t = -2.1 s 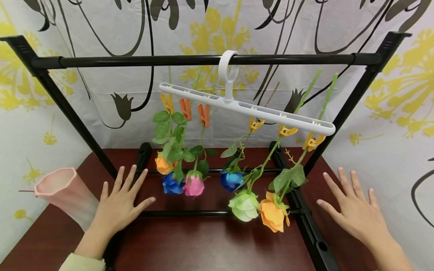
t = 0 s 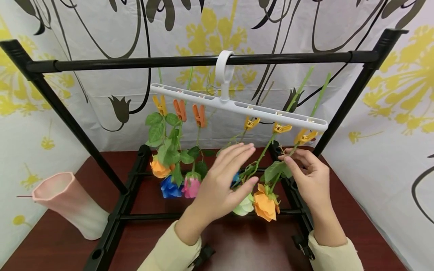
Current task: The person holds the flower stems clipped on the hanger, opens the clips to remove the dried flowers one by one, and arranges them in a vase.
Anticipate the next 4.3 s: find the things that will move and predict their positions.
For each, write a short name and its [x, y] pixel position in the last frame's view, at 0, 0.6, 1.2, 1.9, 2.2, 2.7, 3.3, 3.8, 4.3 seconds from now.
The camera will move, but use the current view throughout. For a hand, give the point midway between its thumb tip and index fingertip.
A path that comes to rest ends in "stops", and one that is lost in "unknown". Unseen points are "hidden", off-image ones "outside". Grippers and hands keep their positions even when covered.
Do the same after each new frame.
orange rose: [277, 178] [269, 201] [267, 207] [271, 202] [291, 183] [310, 178] [285, 200] [235, 216] [222, 224]
yellow clip: [305, 138] [305, 138] [303, 140] [304, 142] [311, 144] [324, 131] stops
left hand: [261, 163] [298, 145] [313, 144] [314, 148] [315, 153] [317, 146] [246, 172] [219, 181] [211, 198]
right hand: [290, 155] [291, 156] [291, 159] [298, 158] [305, 156] [325, 163] [283, 184] [226, 200] [210, 209]

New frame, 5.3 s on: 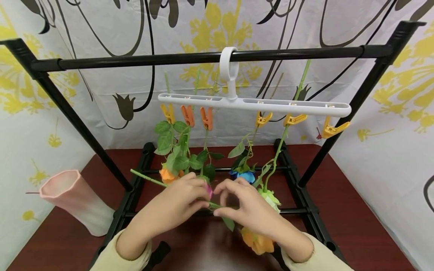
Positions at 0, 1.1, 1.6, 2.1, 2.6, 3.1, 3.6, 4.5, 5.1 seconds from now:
orange rose: [218, 209] [195, 168] [160, 125] [108, 106] [97, 113] [65, 119] [59, 129] [52, 148] [54, 149]
pale green rose: [269, 175] [269, 175] [272, 156] [263, 155] [267, 159] [266, 159] [265, 156] [267, 159] [274, 159]
left hand: [213, 207] [164, 173] [122, 146] [85, 138] [85, 144] [71, 155] [74, 167] [67, 179] [58, 171]
right hand: [218, 203] [287, 146] [282, 141] [274, 143] [274, 145] stops

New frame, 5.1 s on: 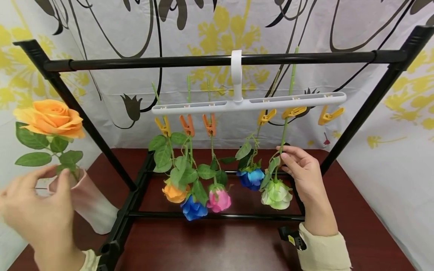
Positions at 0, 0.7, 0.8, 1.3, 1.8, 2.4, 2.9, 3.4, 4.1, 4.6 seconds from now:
pale green rose: [277, 167] [276, 169] [276, 169] [273, 174] [271, 178] [267, 198] [268, 191] [276, 183] [280, 184] [284, 187]
yellow clip: [294, 112] [294, 112] [294, 112] [294, 112] [294, 112] [300, 124] [297, 125] [297, 124] [294, 124] [301, 136]
left hand: [62, 165] [183, 146] [201, 146] [268, 145] [291, 130] [306, 131] [304, 132] [306, 129] [300, 132] [290, 132]
right hand: [283, 152] [282, 154] [282, 155] [280, 158] [281, 160] [278, 156] [280, 156] [292, 162] [294, 179] [287, 184]

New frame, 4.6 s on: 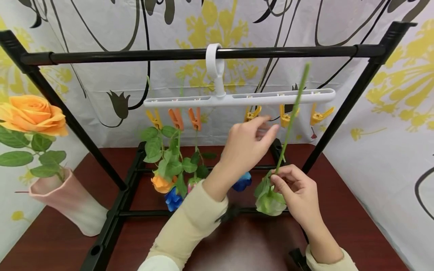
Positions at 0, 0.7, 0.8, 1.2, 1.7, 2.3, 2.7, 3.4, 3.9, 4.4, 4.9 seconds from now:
pale green rose: [274, 179] [239, 182] [233, 181] [223, 186] [221, 192] [222, 199] [229, 203] [193, 171] [158, 143] [124, 113] [132, 106]
two-tone blue rose: [242, 179] [242, 179] [242, 179] [242, 179] [242, 179] [242, 179] [242, 179] [233, 180] [235, 162] [238, 163] [239, 162]
left hand: [279, 125] [213, 177] [216, 182] [220, 180] [219, 192] [220, 202] [214, 204] [170, 181] [139, 159] [111, 139] [112, 132]
right hand: [276, 176] [244, 186] [239, 188] [224, 187] [219, 186] [226, 190] [250, 167] [249, 141] [243, 147] stops

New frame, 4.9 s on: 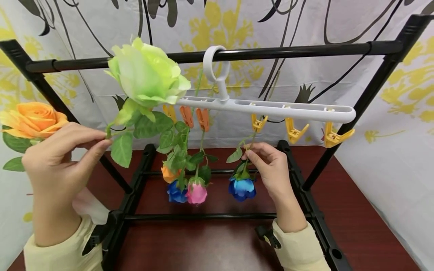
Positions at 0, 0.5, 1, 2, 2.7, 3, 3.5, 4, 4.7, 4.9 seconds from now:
pale green rose: [132, 111] [109, 107] [93, 115] [48, 115] [37, 121] [44, 130] [52, 138] [56, 140] stops
two-tone blue rose: [244, 166] [247, 166] [247, 166] [251, 165] stops
left hand: [112, 138] [92, 134] [82, 138] [64, 146] [51, 152] [59, 162] [61, 171] [54, 161] [117, 147] [142, 143]

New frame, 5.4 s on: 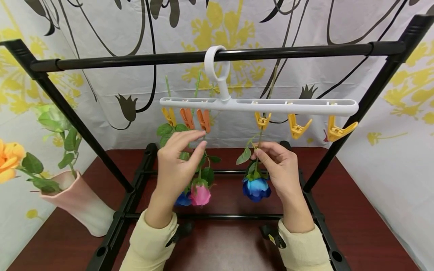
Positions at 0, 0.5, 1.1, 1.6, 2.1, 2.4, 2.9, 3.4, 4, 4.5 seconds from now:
two-tone blue rose: [256, 166] [254, 167] [252, 168] [253, 168] [259, 166] [279, 165] [296, 181] [283, 188] [239, 200] [229, 197]
left hand: [210, 139] [242, 129] [265, 126] [270, 122] [269, 124] [269, 123] [272, 122] [245, 138] [220, 176] [229, 195]
right hand: [259, 149] [257, 150] [256, 151] [257, 150] [263, 149] [281, 152] [294, 174] [282, 187] [240, 201] [233, 192]

